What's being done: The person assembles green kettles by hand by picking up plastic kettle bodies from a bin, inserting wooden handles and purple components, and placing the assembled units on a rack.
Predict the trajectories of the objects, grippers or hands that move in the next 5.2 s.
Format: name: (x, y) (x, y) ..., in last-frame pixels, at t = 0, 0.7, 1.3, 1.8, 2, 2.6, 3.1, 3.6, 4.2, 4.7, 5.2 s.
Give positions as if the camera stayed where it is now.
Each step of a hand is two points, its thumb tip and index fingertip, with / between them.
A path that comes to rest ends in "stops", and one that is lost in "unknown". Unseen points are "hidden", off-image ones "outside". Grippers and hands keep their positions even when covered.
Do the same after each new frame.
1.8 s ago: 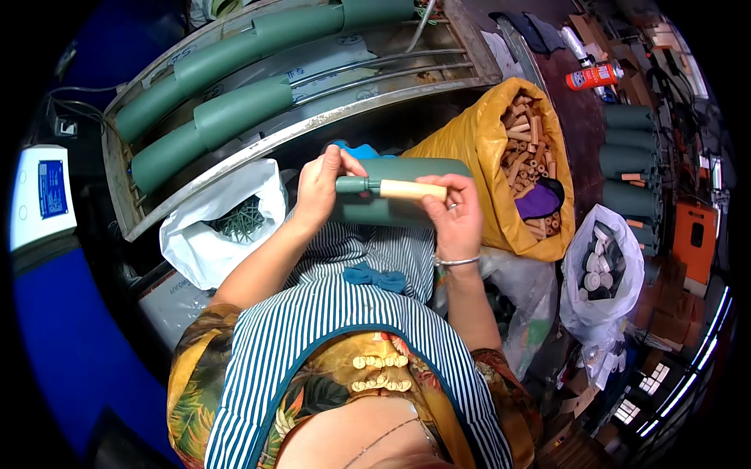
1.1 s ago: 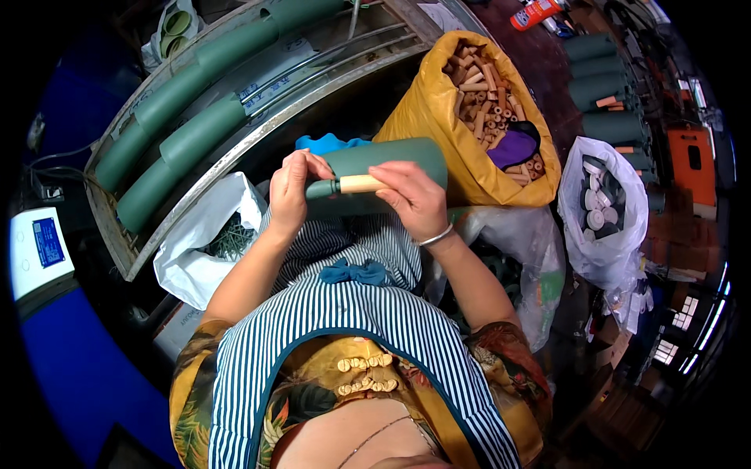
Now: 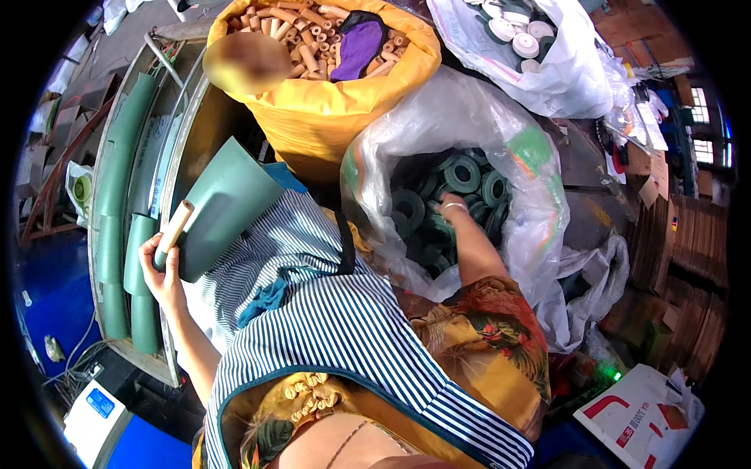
green plastic kettle body: (221, 209) (146, 235) (75, 381) (65, 387) (76, 377) (118, 255) (147, 173) (97, 200) (73, 348) (71, 371) (70, 369)
wooden handle: (176, 226) (106, 270) (114, 339) (74, 320) (88, 317) (200, 294) (146, 236) (105, 254) (95, 360) (91, 376) (90, 381)
green plastic base ring: hidden (272, 217) (207, 218) (200, 227) (198, 239) hidden hidden hidden hidden hidden hidden
green kettle lid: hidden hidden hidden hidden hidden hidden hidden (443, 5) (76, 340) stops
left hand: (172, 247)/(160, 239) (131, 272)/(126, 272) (155, 326)/(146, 314) (120, 282)/(134, 274) (131, 282)/(150, 282) (216, 292)/(207, 300) (193, 244)/(189, 233) (200, 210)/(205, 203) (182, 243)/(195, 226) (174, 251)/(180, 241) (173, 248)/(177, 247)
right hand: (434, 209)/(440, 200) (276, 195)/(268, 182) (216, 221)/(192, 182) (237, 276)/(195, 215) (235, 283)/(190, 233) (263, 125)/(253, 141) (487, 37)/(495, 25) (454, 25)/outside (194, 208)/(148, 196) (179, 208)/(142, 206) (196, 219)/(173, 152)

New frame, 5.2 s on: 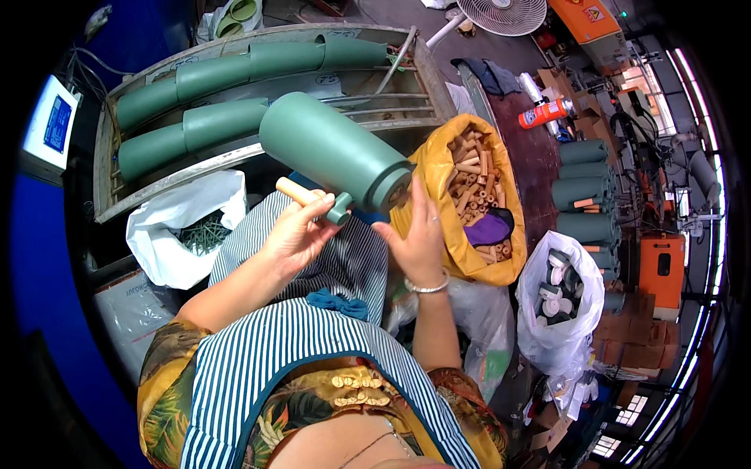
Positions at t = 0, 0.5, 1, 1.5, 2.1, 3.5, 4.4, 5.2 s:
green plastic kettle body: (333, 150) (382, 133) (565, 211) (573, 215) stops
wooden handle: (298, 192) (370, 197) (559, 227) (590, 246) (585, 233) stops
green kettle lid: (394, 190) (569, 200) (600, 205) (605, 211) (618, 220) hidden hidden hidden
green plastic kettle body: hidden hidden hidden hidden hidden hidden (131, 323) (179, 324)
left hand: (329, 197)/(325, 197) (371, 207)/(362, 192) (328, 196)/(331, 191) (305, 190)/(308, 187) (322, 199)/(323, 194) (314, 199)/(311, 195) (154, 250)/(155, 248) (181, 343)/(185, 348)
right hand: (377, 217)/(424, 175) (391, 212)/(373, 206) (578, 212)/(571, 220) (584, 226)/(584, 237) (373, 199)/(374, 189) (310, 204)/(307, 186) (330, 211)/(325, 200) (365, 221)/(359, 211)

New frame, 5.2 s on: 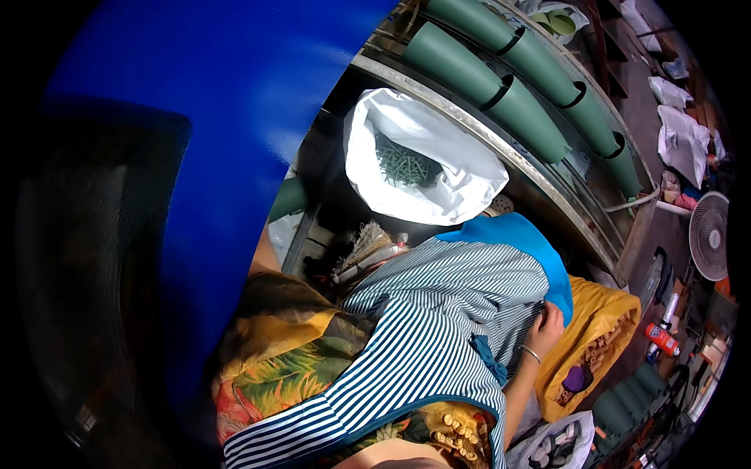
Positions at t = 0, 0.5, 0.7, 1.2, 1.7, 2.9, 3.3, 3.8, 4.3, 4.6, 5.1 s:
green plastic kettle body: (287, 197) (331, 174) (410, 175) (474, 183) (560, 153) (608, 216) stops
green plastic kettle body: (529, 120) (529, 120) (529, 120) (529, 120) hidden (544, 114) (554, 132) (571, 134) (542, 140) (574, 165) (563, 157)
purple and black cloth: (577, 378) (577, 378) (577, 378) (577, 378) (577, 378) (577, 378) (577, 378) (577, 378) (577, 378) (560, 369) (574, 382)
left hand: (269, 210)/(267, 215) (270, 162)/(284, 159) (345, 127)/(361, 132) (417, 127)/(431, 141) (474, 104)/(493, 111) (547, 111)/(568, 108) (565, 115)/(574, 87) (576, 100)/(592, 84) (563, 103)/(569, 89) (578, 135)/(584, 123) (587, 133)/(587, 112)
right hand: (543, 312)/(547, 302) (441, 248)/(444, 217) (433, 241)/(448, 202) (454, 234)/(479, 200) (540, 305)/(551, 299) (541, 309)/(549, 302) (542, 309)/(549, 303) (541, 312)/(550, 306) (572, 363)/(579, 364) (566, 376)/(561, 387) (585, 401)/(586, 393)

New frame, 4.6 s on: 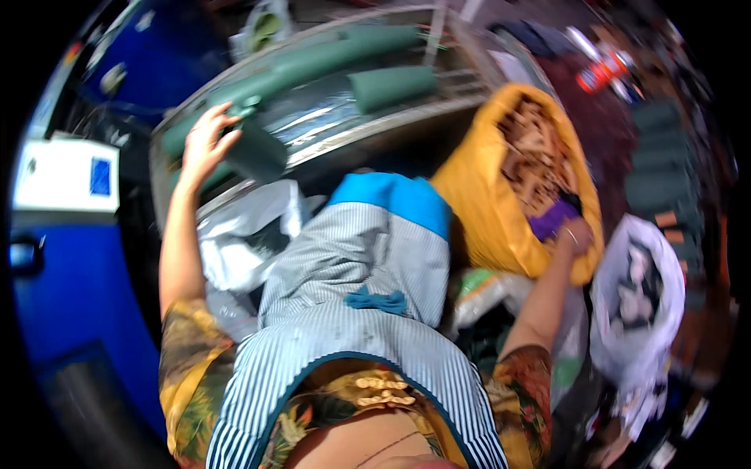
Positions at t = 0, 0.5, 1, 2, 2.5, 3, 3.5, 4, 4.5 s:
green plastic kettle body: (252, 149) (251, 155) (302, 128) (278, 121) (316, 174) (350, 257) (384, 223) (387, 237) (413, 236)
purple and black cloth: (553, 218) (571, 213) (239, 144) (307, 174) (396, 108) (419, 321) (573, 228) stops
wooden handle: hidden hidden hidden hidden hidden hidden hidden (439, 232) (354, 252)
left hand: (234, 136)/(232, 123) (246, 117)/(238, 106) (248, 151)/(235, 130) (226, 196)/(232, 182) (232, 196)/(256, 194) (319, 186)/(336, 203) (337, 203)/(341, 189) (318, 174)/(346, 204) (317, 212)/(341, 230)
right hand: (565, 215)/(577, 227) (603, 214)/(596, 206) (267, 168)/(265, 154) (321, 111)/(293, 112) (425, 105)/(380, 88) (430, 277)/(420, 253) (537, 196)/(545, 192) (439, 233)/(454, 223) (355, 262)/(358, 246)

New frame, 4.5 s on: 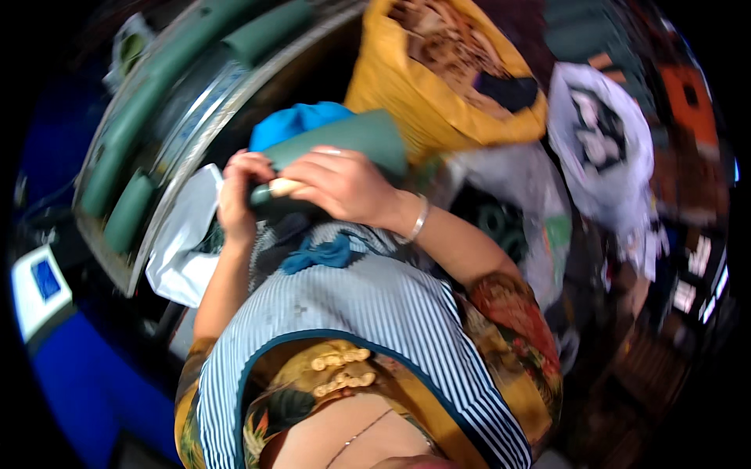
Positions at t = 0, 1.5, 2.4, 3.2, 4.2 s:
green plastic kettle body: (346, 150) (249, 130) (275, 187) (320, 143) (304, 127)
wooden handle: (289, 186) (164, 150) (211, 143) (267, 107) hidden
green plastic base ring: hidden (374, 165) (376, 155) (407, 121) hidden
left hand: (235, 167)/(269, 175) (152, 186)/(163, 169) (194, 169)/(192, 162) (252, 156)/(234, 137) (276, 183)/(264, 169)
right hand: (295, 197)/(291, 179) (382, 155)/(393, 131) (381, 209)/(374, 142) (426, 130)/(396, 106) (576, 122)/(593, 134)

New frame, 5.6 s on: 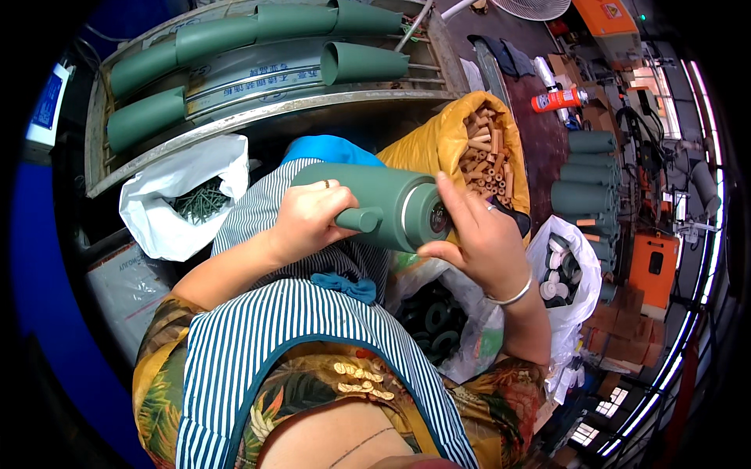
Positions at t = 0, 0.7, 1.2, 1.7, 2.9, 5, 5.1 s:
green plastic kettle body: (366, 204) (380, 201) (429, 148) (580, 160) (588, 191) hidden hidden
wooden handle: hidden hidden (388, 195) (576, 194) (594, 215) hidden hidden
green kettle lid: (427, 215) (444, 207) (486, 129) (618, 176) (619, 193) hidden hidden
left hand: (365, 228)/(349, 211) (359, 218)/(344, 199) (378, 198)/(382, 171) (345, 156)/(347, 151) (349, 169)/(351, 160) (359, 166)/(357, 157) (358, 166)/(356, 157)
right hand: (426, 246)/(440, 176) (437, 271)/(444, 216) (399, 186)/(437, 166) (587, 188)/(583, 191) (343, 185)/(348, 168) (353, 170)/(361, 158) (353, 171)/(361, 158)

